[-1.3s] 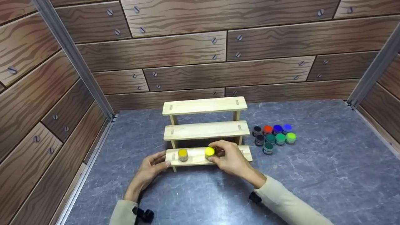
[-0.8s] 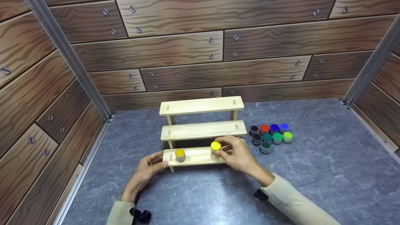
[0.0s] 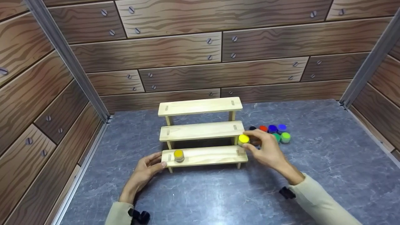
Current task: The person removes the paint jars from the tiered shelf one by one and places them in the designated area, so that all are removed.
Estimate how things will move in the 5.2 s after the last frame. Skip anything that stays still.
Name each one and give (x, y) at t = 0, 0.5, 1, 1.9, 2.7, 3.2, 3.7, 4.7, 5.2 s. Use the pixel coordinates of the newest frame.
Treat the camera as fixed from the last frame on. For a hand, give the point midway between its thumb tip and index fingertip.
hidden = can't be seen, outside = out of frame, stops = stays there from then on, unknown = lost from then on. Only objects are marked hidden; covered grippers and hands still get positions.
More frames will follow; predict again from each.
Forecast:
bright yellow paint jar: (244, 140) (262, 138) (274, 140) (275, 147) stops
ochre yellow paint jar: (179, 156) (179, 156) (179, 156) (179, 156) (179, 156) (179, 156) (179, 156) (202, 147) (217, 145)
right hand: (247, 142) (265, 139) (277, 142) (277, 148) (224, 145) (192, 154) (184, 157) (206, 149) (221, 147)

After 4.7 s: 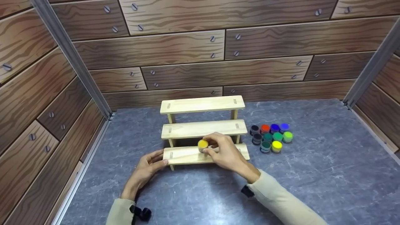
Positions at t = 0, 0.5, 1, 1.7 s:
ochre yellow paint jar: (203, 146) (219, 143) (239, 141) (269, 134)
right hand: (207, 147) (223, 146) (243, 143) (274, 136)

